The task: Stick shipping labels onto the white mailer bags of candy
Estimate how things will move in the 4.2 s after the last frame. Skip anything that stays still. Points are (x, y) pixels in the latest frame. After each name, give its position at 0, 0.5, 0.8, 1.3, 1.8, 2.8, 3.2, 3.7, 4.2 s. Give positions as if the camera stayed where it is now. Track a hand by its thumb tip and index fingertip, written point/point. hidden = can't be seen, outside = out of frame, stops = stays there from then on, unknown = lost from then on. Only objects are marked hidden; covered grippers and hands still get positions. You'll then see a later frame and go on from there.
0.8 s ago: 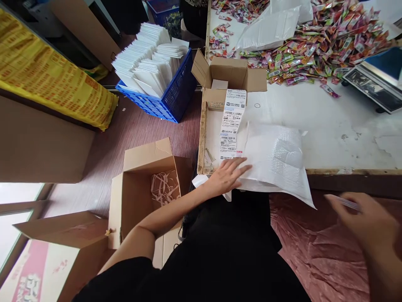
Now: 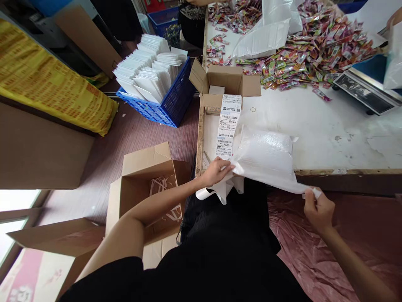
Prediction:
strip of shipping labels: (227, 133) (227, 133) (227, 133) (227, 133) (220, 140) (214, 147) (219, 133) (221, 138) (209, 139)
white bubble mailer: (266, 156) (264, 160) (263, 159) (250, 152) (241, 154) stops
white adhesive liner strip: (313, 193) (280, 207) (255, 201) (261, 206) (135, 205) hidden hidden hidden hidden
printed shipping label: hidden hidden hidden hidden hidden (212, 163) (220, 147) (219, 169) (271, 157)
left hand: (235, 167)/(228, 173) (239, 161)/(234, 155) (235, 144)/(232, 140) (240, 196)/(240, 186) (154, 202)/(152, 198) (212, 148)/(207, 141) (218, 168)/(215, 167) (219, 158)/(232, 165) (209, 149)/(216, 151)
right hand: (305, 191)/(301, 194) (288, 181)/(292, 193) (275, 183)/(282, 192) (260, 187)/(256, 203) (224, 184)/(221, 183) (208, 209)/(203, 212) (226, 166)/(229, 151) (227, 180)/(223, 177) (263, 139)/(266, 134)

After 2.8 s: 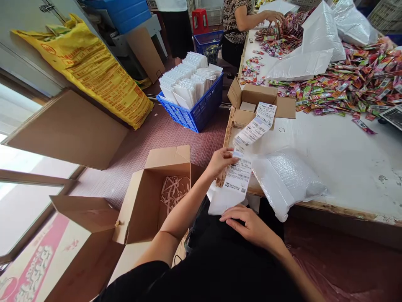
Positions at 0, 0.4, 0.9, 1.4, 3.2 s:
strip of shipping labels: (242, 159) (255, 148) (256, 152) (238, 150) (245, 143)
white bubble mailer: hidden hidden hidden outside (343, 153)
printed shipping label: (237, 174) (254, 162) (248, 183) (306, 182) hidden
left hand: (241, 160)/(236, 152) (250, 182)/(245, 180) (250, 172)/(261, 181) (237, 160)/(243, 163) (239, 165)/(240, 162)
right hand: (229, 220)/(222, 222) (256, 182)/(264, 168) (255, 196)/(252, 192) (299, 162)/(301, 157) (321, 170)/(317, 166)

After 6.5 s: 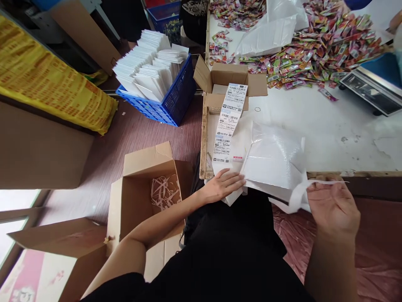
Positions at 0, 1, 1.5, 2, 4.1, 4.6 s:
strip of shipping labels: (225, 130) (225, 130) (225, 130) (225, 130) (216, 131) (216, 136)
white bubble mailer: (275, 159) (277, 167) (275, 157) (275, 160) (273, 154) (278, 157)
white adhesive liner strip: (301, 191) (168, 193) hidden hidden hidden hidden
printed shipping label: hidden hidden hidden hidden (271, 147) (256, 153)
left hand: (233, 189)/(244, 186) (162, 184)/(147, 176) (246, 177)/(251, 181) (258, 159)/(249, 160) (216, 148)/(221, 146) (215, 150)/(223, 149)
right hand: (338, 185)/(330, 185) (316, 193)/(327, 173) (301, 191)/(297, 190) (297, 177)/(295, 182) (287, 133)/(295, 127) (247, 157)/(257, 140)

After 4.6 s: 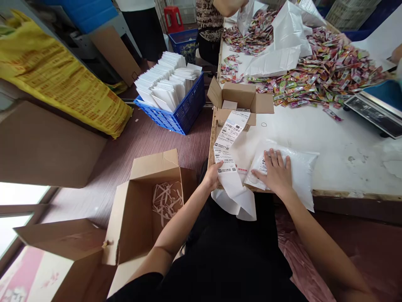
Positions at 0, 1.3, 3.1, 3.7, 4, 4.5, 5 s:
strip of shipping labels: (225, 147) (236, 153) (239, 152) (242, 149) stops
white bubble mailer: hidden hidden (349, 142) (297, 166) (304, 169) (284, 178) (281, 176)
left hand: (223, 161)/(230, 159) (232, 172)/(232, 160) (233, 174)/(236, 170) (250, 172)/(251, 157) (269, 160)/(265, 160) (256, 194)/(254, 196) (253, 188)/(245, 193)
right hand: (253, 170)/(264, 153) (330, 188)/(337, 186) (317, 146)/(332, 144) (337, 179)/(336, 175) (287, 192)/(278, 186) (268, 187)/(268, 182) (271, 192)/(273, 190)

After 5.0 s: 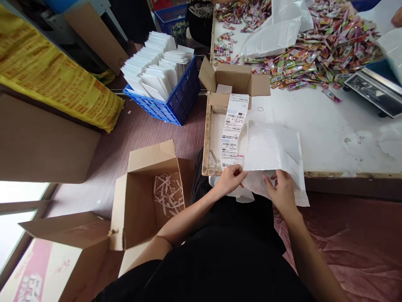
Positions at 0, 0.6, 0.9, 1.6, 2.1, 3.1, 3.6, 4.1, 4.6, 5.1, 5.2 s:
white bubble mailer: (275, 159) (274, 160) (274, 159) (274, 160) (273, 152) (286, 156) (281, 157) stops
white adhesive liner strip: hidden hidden (245, 182) hidden hidden (272, 187) (245, 169) (153, 183) hidden hidden hidden
left hand: (248, 172)/(240, 178) (246, 172)/(240, 180) (248, 172)/(244, 181) (237, 168)/(251, 162) (245, 156)/(233, 164) (229, 140)/(218, 128) (248, 179)/(247, 165) (155, 188)/(151, 189) (217, 150)/(210, 139) (231, 147)/(230, 150) (230, 147)/(233, 151)
right hand: (265, 176)/(268, 174) (242, 183)/(244, 185) (246, 182)/(247, 186) unknown

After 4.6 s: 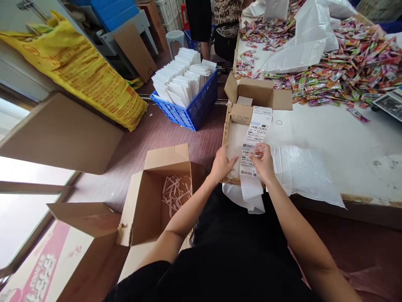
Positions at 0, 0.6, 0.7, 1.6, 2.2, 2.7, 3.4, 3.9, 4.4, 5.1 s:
strip of shipping labels: (254, 147) (259, 138) (258, 143) (246, 136) (245, 137) (247, 140) (250, 140) (251, 139) stops
white bubble mailer: hidden hidden hidden outside outside outside outside outside outside (396, 167)
printed shipping label: (249, 161) (254, 158) (254, 163) (288, 163) (289, 164) hidden hidden hidden hidden hidden
left hand: (236, 156)/(230, 145) (253, 155)/(250, 158) (252, 154)/(254, 159) (240, 155)/(241, 159) (237, 153)/(242, 158) (240, 155)/(243, 158) (241, 156)/(243, 156) (242, 155)/(243, 155) (243, 155)/(244, 155) (281, 166)/(280, 165)
right hand: (249, 154)/(256, 146) (261, 163)/(263, 151) (262, 167)/(260, 161) (287, 157)/(292, 148) (300, 163)/(318, 158) unknown

